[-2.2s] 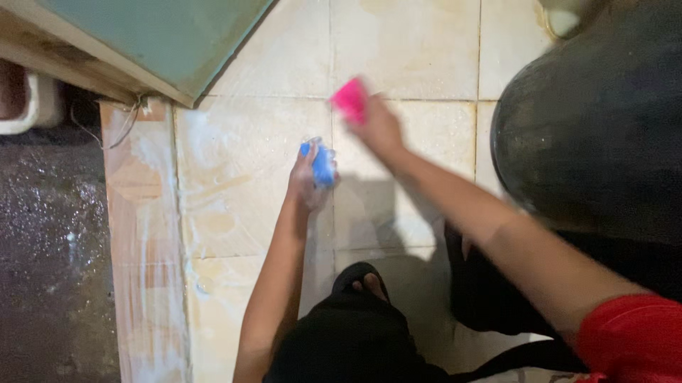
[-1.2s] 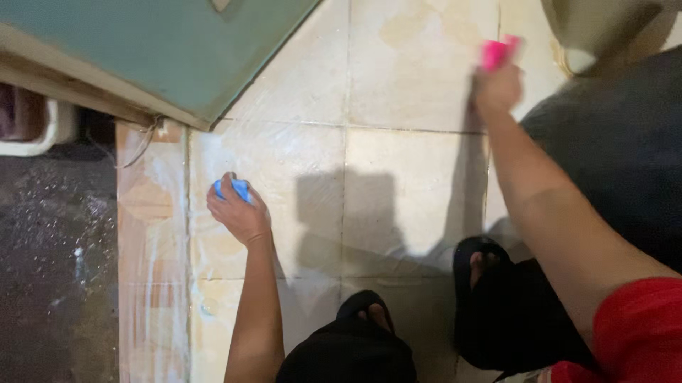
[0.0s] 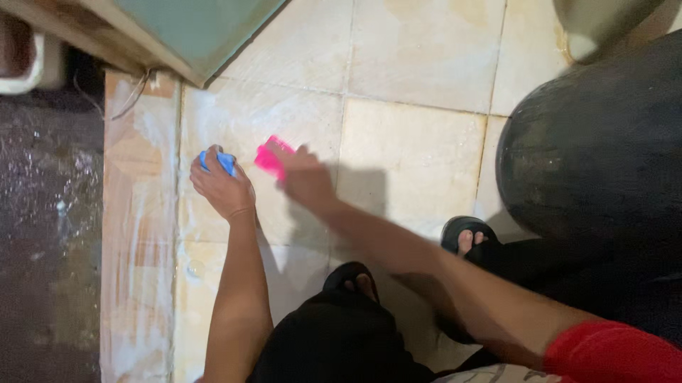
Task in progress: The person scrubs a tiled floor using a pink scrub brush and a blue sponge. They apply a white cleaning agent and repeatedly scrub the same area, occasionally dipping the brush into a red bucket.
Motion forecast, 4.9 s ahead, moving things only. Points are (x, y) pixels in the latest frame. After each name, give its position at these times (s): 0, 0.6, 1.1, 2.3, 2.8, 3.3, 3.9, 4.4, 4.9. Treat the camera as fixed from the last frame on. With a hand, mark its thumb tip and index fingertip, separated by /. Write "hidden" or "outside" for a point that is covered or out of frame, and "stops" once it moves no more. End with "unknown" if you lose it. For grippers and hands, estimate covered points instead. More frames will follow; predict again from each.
pink scrub brush: (277, 160) (309, 174) (472, 111) (317, 59) (257, 90) outside (328, 11) (330, 184) (326, 162)
blue sponge: (217, 163) (215, 167) (213, 167) (201, 168) stops
left hand: (234, 162)/(213, 147) (230, 167)/(209, 152) (229, 167)/(207, 153) (215, 166)/(192, 154) (214, 164)/(192, 152) stops
right hand: (282, 181)/(291, 162) (317, 179)/(325, 158) (452, 113)/(468, 104) (318, 76)/(330, 62) (266, 113)/(266, 84) (351, 5)/outside (332, 49)/(331, 6) (336, 189)/(319, 176) (331, 171)/(326, 159)

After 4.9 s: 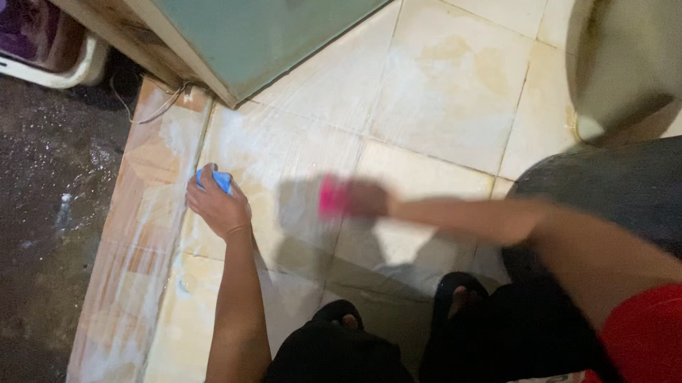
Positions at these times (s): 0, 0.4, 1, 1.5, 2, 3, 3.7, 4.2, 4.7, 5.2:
pink scrub brush: (337, 198) (338, 118) (381, 87) (315, 163) (462, 118) (361, 147) (368, 129) (333, 119) (333, 119) (330, 102)
blue sponge: (215, 181) (214, 181) (214, 180) (216, 181) (221, 182) (311, 207) (223, 210) (312, 186) (363, 169) (414, 152)
left hand: (229, 182)/(207, 166) (232, 184)/(209, 166) (231, 184)/(210, 167) (230, 183)/(210, 168) (237, 182)/(217, 171) (291, 184)/(293, 180) (234, 200)/(204, 202) (286, 180)/(301, 167) (308, 194)/(303, 185) (373, 128)/(333, 88)
right hand: (340, 207)/(337, 194) (340, 142)/(345, 114) (377, 113)/(389, 89) (320, 179)/(332, 156) (438, 125)/(467, 107) (367, 180)/(370, 137) (363, 160)/(376, 129) (313, 194)/(311, 173) (314, 208)/(308, 200) (397, 158)/(408, 135)

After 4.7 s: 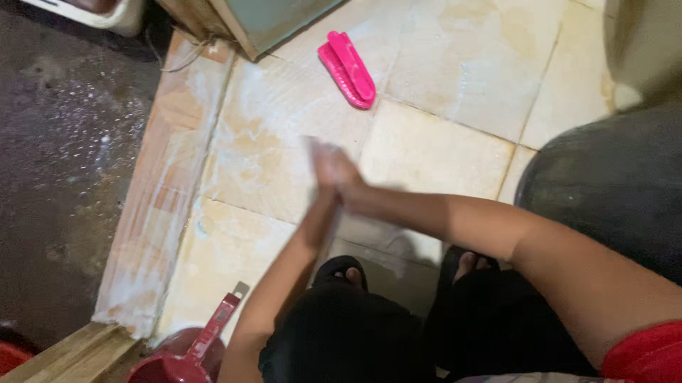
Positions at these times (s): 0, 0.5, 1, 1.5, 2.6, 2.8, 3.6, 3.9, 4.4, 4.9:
pink scrub brush: (347, 70) (346, 51) (356, 146) (316, 136) (282, 99) (302, 111) (335, 146) (343, 148) (347, 145) (362, 114)
blue sponge: (375, 123) (428, 107) (431, 112) (433, 111) (429, 111) stops
left hand: (320, 146)/(318, 140) (388, 81)/(349, 35) (350, 158)/(348, 144) (326, 150)/(310, 130) (295, 128)/(268, 88) (315, 133)/(289, 100) (319, 139)/(338, 147) (349, 144)/(348, 142) (353, 165)/(334, 128) (347, 128)/(347, 92)
right hand: (324, 159)/(320, 153) (411, 113)/(423, 89) (419, 120)/(428, 97) (417, 119)/(427, 97) (413, 120)/(424, 95) stops

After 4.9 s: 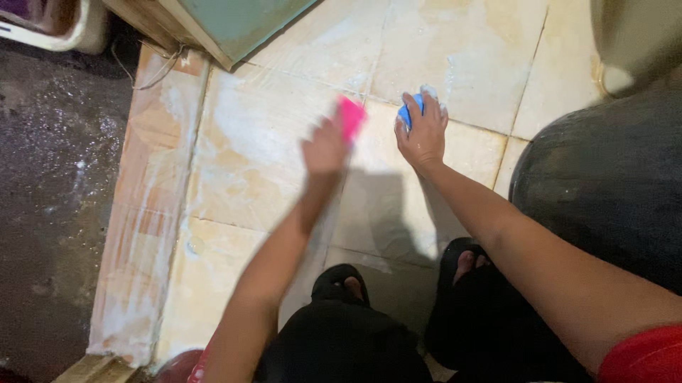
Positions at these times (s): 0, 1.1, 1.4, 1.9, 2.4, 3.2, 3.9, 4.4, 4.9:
pink scrub brush: (347, 120) (239, 157) (274, 166) (284, 166) (288, 161) (309, 147) (385, 66) (286, 194) (324, 142)
blue sponge: (412, 110) (410, 113) (410, 114) (361, 133) (298, 149) (254, 150) (153, 189) stops
left hand: (333, 134)/(329, 98) (231, 144)/(239, 135) (247, 158)/(284, 146) (260, 156)/(290, 145) (269, 148)/(293, 145) (276, 149)/(251, 128) (169, 185)/(135, 173) (170, 176)/(133, 167) (170, 178)/(130, 166)
right hand: (398, 122)/(406, 95) (399, 115)/(415, 92) (398, 114)/(420, 96) (351, 123)/(364, 96) (298, 160)/(289, 143) (280, 163)/(265, 143) (394, 93)/(396, 59) (302, 192)/(293, 176) (327, 149)/(334, 136)

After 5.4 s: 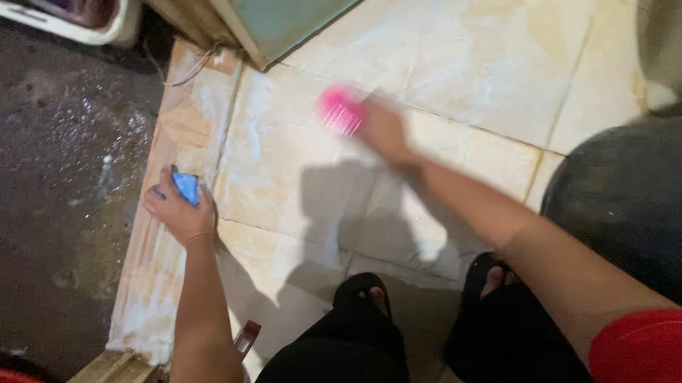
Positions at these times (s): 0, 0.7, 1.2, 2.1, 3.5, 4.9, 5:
pink scrub brush: (343, 112) (245, 152) (227, 181) (413, 56) outside (532, 114) (430, 112)
left hand: (199, 186)/(163, 167) (194, 184)/(164, 169) (190, 184)/(161, 169) (189, 187)/(162, 171) (188, 186)/(166, 177) stops
right hand: (347, 125)/(356, 112) (262, 167)/(251, 138) (249, 194)/(227, 165) (403, 79)/(424, 54) outside (510, 119)/(543, 94) (434, 129)/(452, 103)

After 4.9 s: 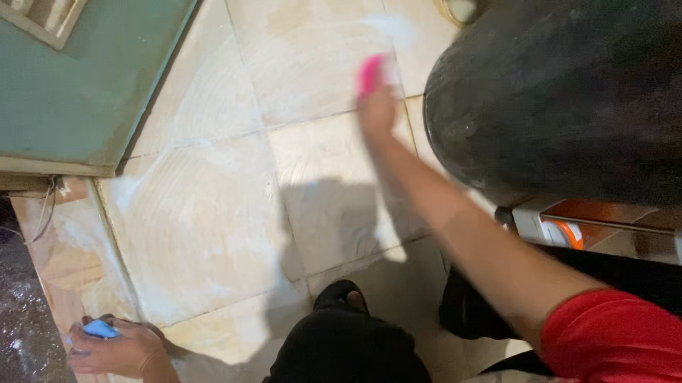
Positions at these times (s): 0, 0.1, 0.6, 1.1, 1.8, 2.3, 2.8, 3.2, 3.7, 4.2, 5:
pink scrub brush: (374, 80) (294, 123) (402, 121) (363, 217) (343, 206) (394, 90) (355, 192) (301, 211) (384, 104) (346, 130) (394, 76)
blue sponge: (99, 330) (99, 328) (100, 327) (99, 328) (324, 224) (194, 239) (196, 257) (190, 258) (193, 261) (190, 262) (195, 256)
left hand: (110, 326)/(87, 327) (112, 326)/(84, 328) (105, 322)/(79, 327) (108, 322)/(78, 329) (315, 196)/(336, 198) (212, 236)/(185, 227) (207, 252)/(173, 246) (204, 252)/(166, 250) (204, 250)/(166, 249) (203, 251)/(166, 250) (206, 248)/(171, 246)
right hand: (364, 91)/(373, 59) (309, 134)/(308, 105) (382, 144)/(398, 128) (354, 233)/(357, 213) (339, 228)/(356, 187) (387, 115)/(403, 80) (354, 195)/(352, 187) (309, 220)/(306, 204) (370, 127)/(381, 113) (345, 150)/(354, 136) (386, 101)/(396, 81)

